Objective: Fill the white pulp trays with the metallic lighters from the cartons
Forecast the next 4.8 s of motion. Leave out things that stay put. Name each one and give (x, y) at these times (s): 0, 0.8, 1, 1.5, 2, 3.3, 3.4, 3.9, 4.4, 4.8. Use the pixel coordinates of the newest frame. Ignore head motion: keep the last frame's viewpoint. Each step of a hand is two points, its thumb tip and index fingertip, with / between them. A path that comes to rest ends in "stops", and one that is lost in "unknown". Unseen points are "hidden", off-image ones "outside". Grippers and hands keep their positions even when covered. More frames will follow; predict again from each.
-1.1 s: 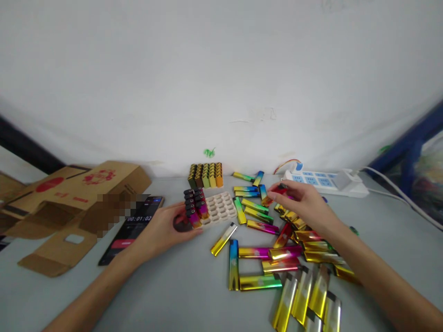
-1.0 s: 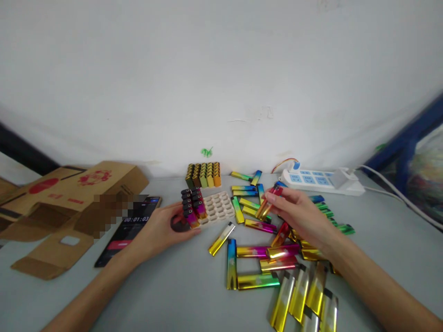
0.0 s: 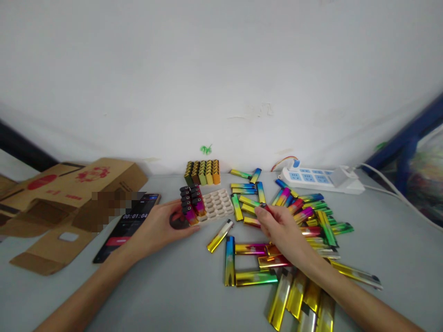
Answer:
red and gold lighter: (266, 214) (207, 208) (202, 212) stops
magenta and gold lighter: (251, 249) (251, 249) (251, 249) (251, 249) (252, 248) (258, 216) (258, 211) (267, 213) (264, 214) (229, 201)
right hand: (251, 205)/(267, 226) (204, 209)/(202, 207) (200, 216)/(199, 213) (216, 211)/(225, 206) (257, 259)/(258, 249) (250, 204)/(252, 214) (251, 202)/(255, 215) (260, 194)/(270, 222) (256, 192)/(258, 217) (224, 192)/(223, 198)

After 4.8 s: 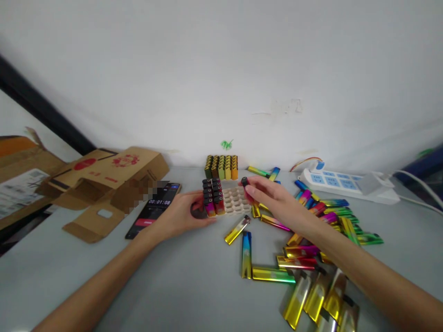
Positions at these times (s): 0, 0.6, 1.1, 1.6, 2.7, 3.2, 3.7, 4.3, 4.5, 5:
magenta and gold lighter: (251, 196) (225, 186) (226, 182) stops
magenta and gold lighter: (276, 223) (276, 223) (276, 223) (281, 213) (296, 219) (289, 216) (237, 193) (225, 189) stops
right hand: (246, 187)/(244, 193) (228, 189)/(222, 183) (276, 203)/(275, 203) (278, 217)/(280, 211) (287, 201)/(293, 226) (280, 196)/(279, 219) (234, 194)/(232, 186) (226, 190)/(222, 184) (228, 190)/(221, 180) (230, 188)/(219, 182)

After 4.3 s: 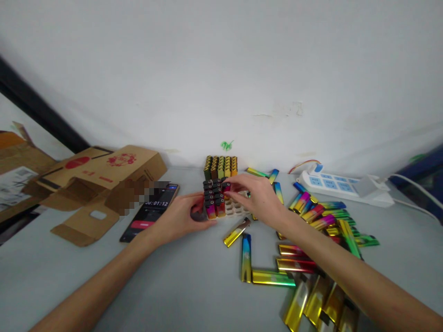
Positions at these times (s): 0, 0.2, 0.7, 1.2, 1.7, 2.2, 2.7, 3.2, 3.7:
magenta and gold lighter: (302, 203) (302, 203) (302, 203) (300, 203) (299, 204) (297, 205) (301, 223) (298, 216) (301, 221)
right hand: (227, 192)/(222, 185) (229, 192)/(222, 181) (230, 190)/(220, 183) (278, 187)/(274, 184) (290, 201)/(299, 195) (295, 197)/(294, 182) (296, 198)/(285, 201) (294, 196)/(281, 208) (291, 200)/(298, 229)

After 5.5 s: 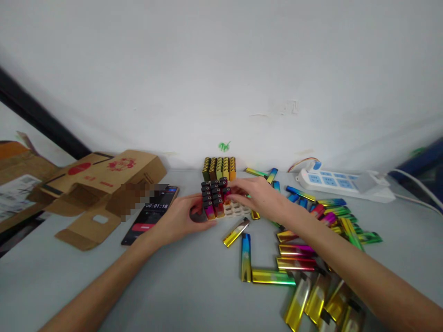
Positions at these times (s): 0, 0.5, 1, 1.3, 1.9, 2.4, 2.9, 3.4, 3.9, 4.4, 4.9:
red and gold lighter: (288, 236) (288, 236) (288, 236) (295, 231) (309, 211) (292, 195) (285, 208) (247, 199) (230, 202) stops
right hand: (229, 197)/(226, 192) (263, 207)/(263, 210) (306, 220)/(302, 215) (296, 233)/(296, 230) (302, 198)/(292, 202) (282, 179)/(289, 203) (275, 189)/(282, 214) (241, 196)/(237, 194) (230, 201)/(227, 195) (231, 201)/(227, 191) (233, 205)/(227, 186)

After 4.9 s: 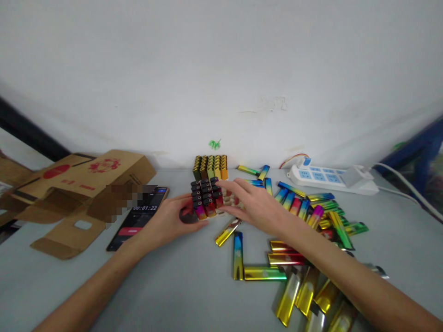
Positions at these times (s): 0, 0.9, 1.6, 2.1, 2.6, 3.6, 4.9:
red and gold lighter: (287, 259) (282, 248) (281, 201) (283, 212) (282, 214) (224, 203) (219, 206)
magenta and gold lighter: (283, 245) (283, 245) (283, 245) (283, 245) (283, 245) hidden (277, 231)
left hand: (207, 220)/(201, 212) (206, 221)/(199, 214) (205, 222)/(195, 217) (203, 220)/(200, 215) (206, 219)/(199, 214) (208, 220)/(193, 218) (207, 219)/(191, 220)
right hand: (223, 205)/(217, 185) (292, 251)/(288, 249) (283, 184)/(277, 188) (279, 190)/(281, 223) (272, 196)/(280, 223) (221, 205)/(222, 200) (284, 238)/(284, 231)

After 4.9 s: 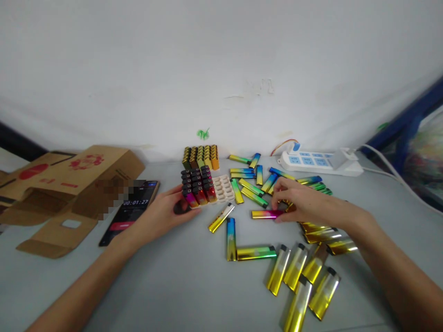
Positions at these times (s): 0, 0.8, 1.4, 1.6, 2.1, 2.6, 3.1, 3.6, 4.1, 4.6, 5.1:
magenta and gold lighter: (267, 215) (269, 189) (274, 192) (271, 193) (245, 183) (216, 170) (216, 169) (217, 174) stops
right hand: (274, 220)/(274, 214) (266, 177)/(262, 180) (267, 181)/(275, 197) (264, 184)/(274, 199) (240, 178)/(241, 186) (211, 170)/(214, 166) (210, 171)/(216, 167) (212, 179)/(212, 174) (249, 179)/(248, 176) (296, 187)/(289, 186) (293, 203)/(302, 192)

